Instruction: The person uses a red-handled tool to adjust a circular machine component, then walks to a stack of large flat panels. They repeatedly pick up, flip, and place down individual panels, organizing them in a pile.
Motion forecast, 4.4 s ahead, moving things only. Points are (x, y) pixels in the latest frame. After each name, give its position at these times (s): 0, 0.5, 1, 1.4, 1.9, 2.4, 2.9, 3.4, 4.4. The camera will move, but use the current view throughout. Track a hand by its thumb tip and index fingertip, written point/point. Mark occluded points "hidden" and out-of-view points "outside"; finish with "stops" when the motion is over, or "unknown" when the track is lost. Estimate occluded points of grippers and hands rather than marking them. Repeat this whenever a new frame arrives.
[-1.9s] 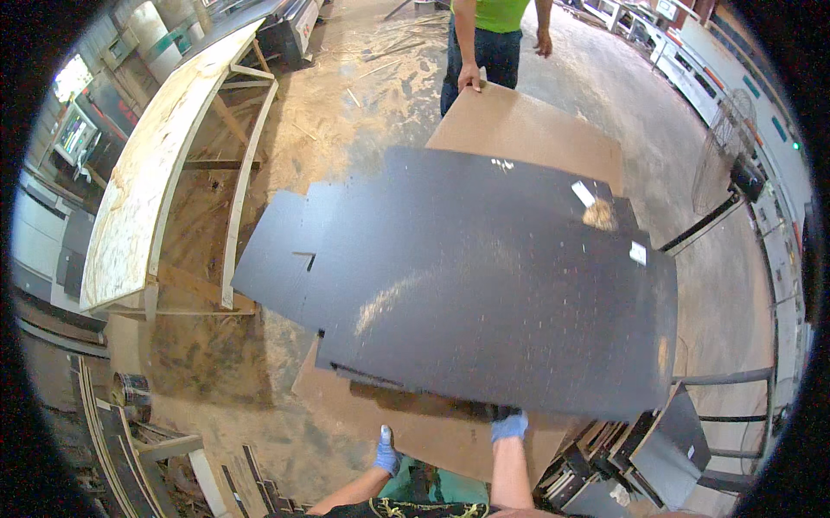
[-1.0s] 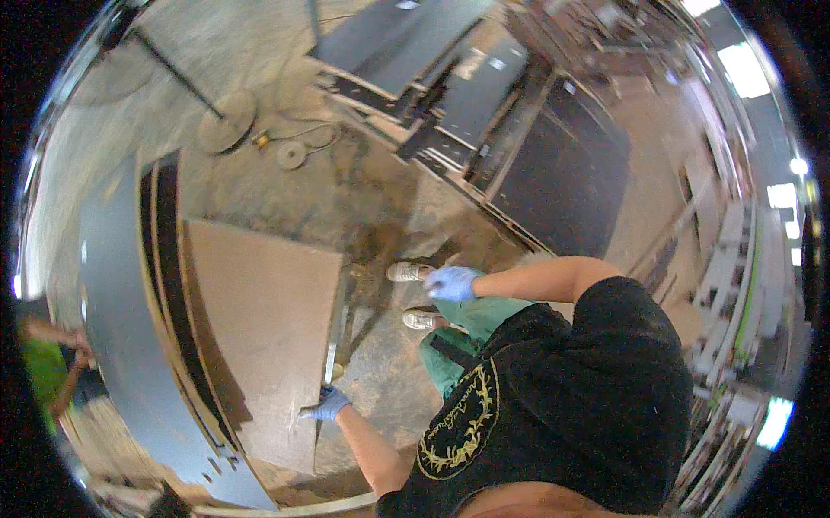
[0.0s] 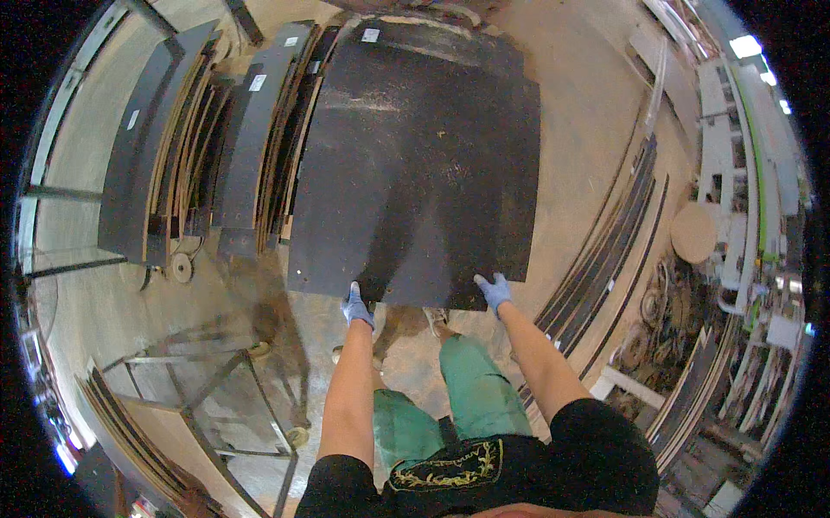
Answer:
large dusty dark panel: (409, 168) (348, 270) (318, 402) (241, 456) (190, 462) (218, 440) stops
large speckled dark panel: hidden hidden (355, 244) (355, 244) (355, 244) (384, 177) (331, 288) (259, 494) hidden
left hand: (351, 282)/(354, 285) (303, 386)/(304, 378) outside/(321, 510) outside (264, 479)/(245, 479) (372, 333)/(363, 324) (316, 405)/(322, 396) outside (302, 344)/(281, 331)
right hand: (473, 275)/(490, 271) (436, 354)/(429, 351) (454, 296)/(435, 295) (259, 407)/(256, 402) (342, 373)/(347, 363) (467, 276)/(476, 281) (426, 359)/(417, 361) (423, 372)/(401, 365) (476, 267)/(506, 268)

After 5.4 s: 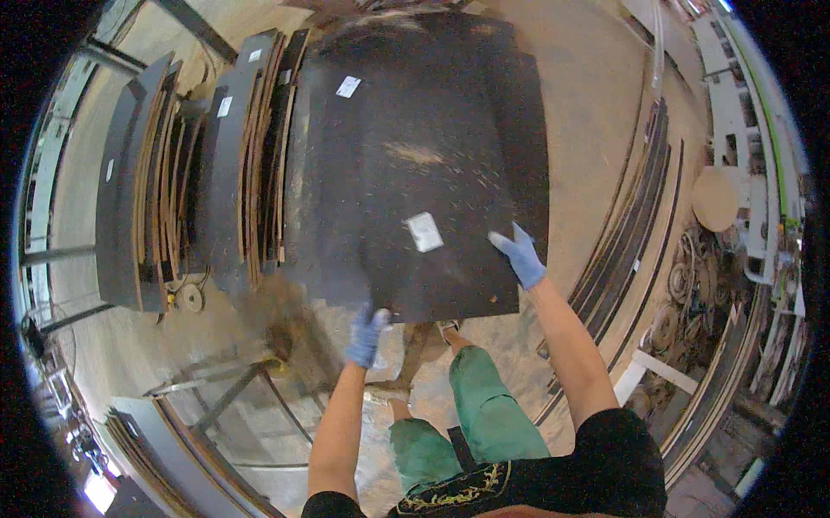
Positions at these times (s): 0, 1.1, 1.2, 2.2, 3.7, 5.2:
pair of narrow dark panels: (434, 181) (371, 393) (359, 406) (197, 490) hidden hidden
dark panel with white label: hidden (414, 289) (414, 289) (414, 289) (201, 471) hidden
left hand: (385, 310)/(376, 293) outside/(307, 507) outside/(307, 517) (253, 498)/(247, 503) outside (350, 282)/(336, 278)
right hand: (490, 235)/(494, 219) (418, 349)/(395, 340) (404, 364)/(382, 353) (339, 413)/(345, 420) (168, 410)/(165, 383) (485, 278)/(506, 275)

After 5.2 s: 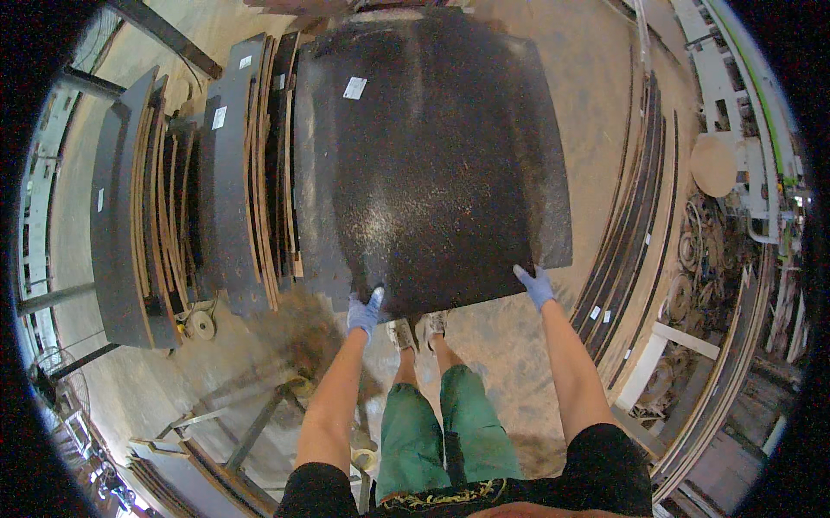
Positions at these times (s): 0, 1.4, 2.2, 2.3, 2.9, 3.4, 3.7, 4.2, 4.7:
dark panel with sawdust patch: (434, 175) (280, 469) outside outside outside outside outside hidden hidden
long dark panel with sawdust: hidden (436, 295) (436, 295) (436, 266) (447, 224) outside outside outside outside
left hand: (381, 290)/(362, 288) outside (335, 499)/(305, 495) (354, 463)/(324, 454) (395, 336)/(388, 338) (386, 472)/(384, 474) outside outside (329, 469)/(299, 457)
right hand: (517, 270)/(533, 264) (316, 416)/(320, 387) (495, 315)/(519, 295) (506, 298)/(536, 282) (525, 296)/(533, 287) (532, 334)/(520, 329) (404, 403)/(399, 388) outside (494, 294)/(524, 277)

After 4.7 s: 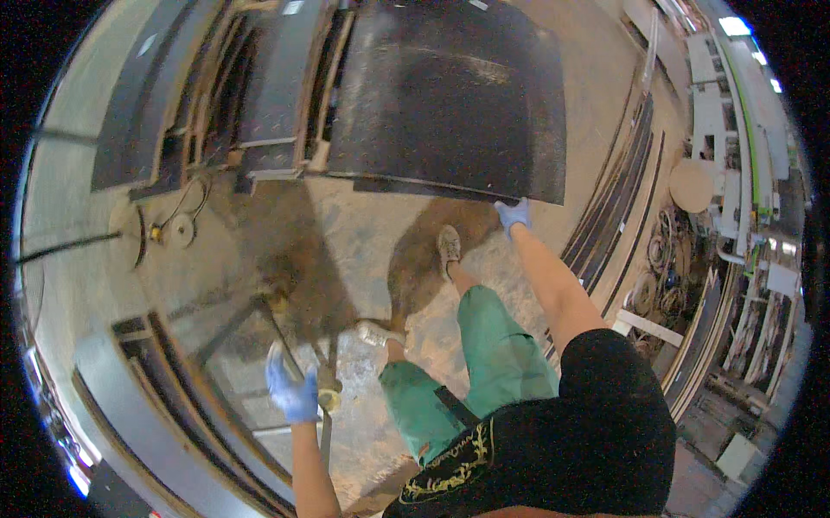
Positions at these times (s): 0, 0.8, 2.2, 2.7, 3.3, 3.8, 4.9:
wide dark panel with dust streak: (441, 97) (432, 127) (203, 468) (142, 480) hidden hidden hidden
large square dark panel: hidden hidden (453, 84) (453, 84) (462, 89) (499, 103) (231, 457)
left hand: (313, 362)/(277, 345) (344, 231)/(336, 235) outside (225, 492)/(208, 495) (334, 169)/(302, 166) (308, 250)/(304, 249) outside
right hand: (490, 206)/(515, 199) (520, 220)/(526, 214) (258, 380)/(266, 373) (440, 273)/(448, 268) (541, 171)/(553, 178) (582, 240)/(580, 244) (459, 161)/(433, 168)

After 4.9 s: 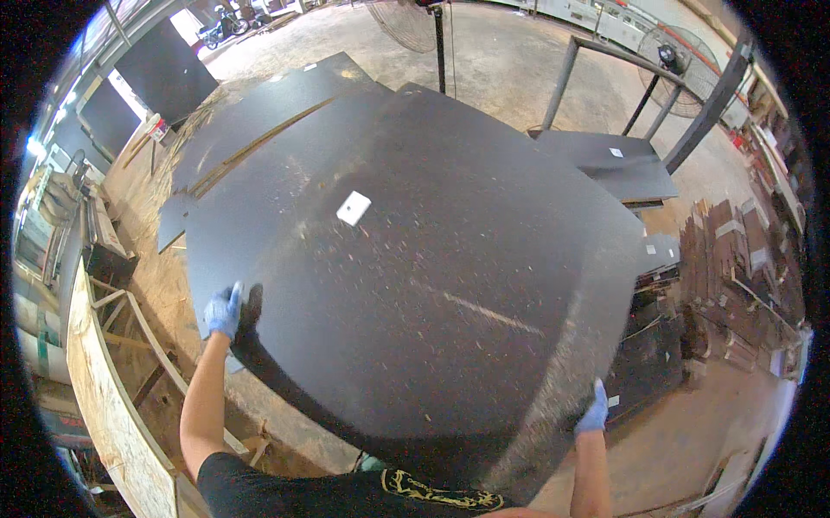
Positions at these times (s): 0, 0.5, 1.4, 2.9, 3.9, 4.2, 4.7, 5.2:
large square dark panel: (434, 278) (327, 195) hidden hidden hidden (263, 216) stops
bundle of narrow dark panels: (642, 363) (642, 363) (609, 367) (602, 373) (605, 365) (610, 380) (587, 383) (401, 311)
left hand: (236, 288)/(232, 294) (260, 289)/(251, 266) (512, 370)/(507, 350) (499, 372)/(493, 372) (532, 361)/(531, 352) (512, 386)/(502, 367) (486, 424)/(472, 398) (331, 361)/(332, 347)
right hand: (600, 379)/(585, 372) (322, 289)/(323, 293) (539, 424)/(535, 430) (526, 448)/(517, 440) (560, 418)/(553, 422) (545, 442)/(529, 441) (590, 426)/(573, 423) (495, 335)/(480, 337)

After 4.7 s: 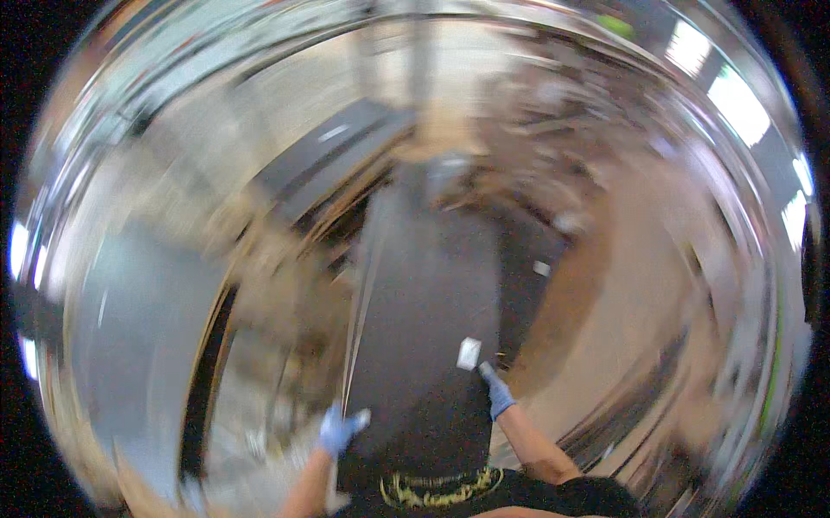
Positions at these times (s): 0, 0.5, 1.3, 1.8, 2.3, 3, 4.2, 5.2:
bundle of narrow dark panels: (421, 337) (271, 334) (148, 293) (136, 299) stops
bundle of wide dark panels: (525, 278) (525, 278) (525, 278) (525, 278) (483, 301) (479, 308) (456, 352) (294, 326)
left hand: (365, 416)/(347, 399) (220, 421)/(222, 412) (146, 358)/(129, 342) (351, 361)/(338, 339) (421, 305)/(406, 285) (412, 302)/(400, 284) (381, 337)/(372, 342) (196, 437)/(201, 432)
right hand: (481, 366)/(467, 372) (311, 341)/(313, 347) (349, 407)/(346, 400) (490, 411)/(487, 414) (505, 376)/(517, 388) (496, 380)/(492, 388) (508, 408)/(496, 414) (388, 386)/(382, 379)

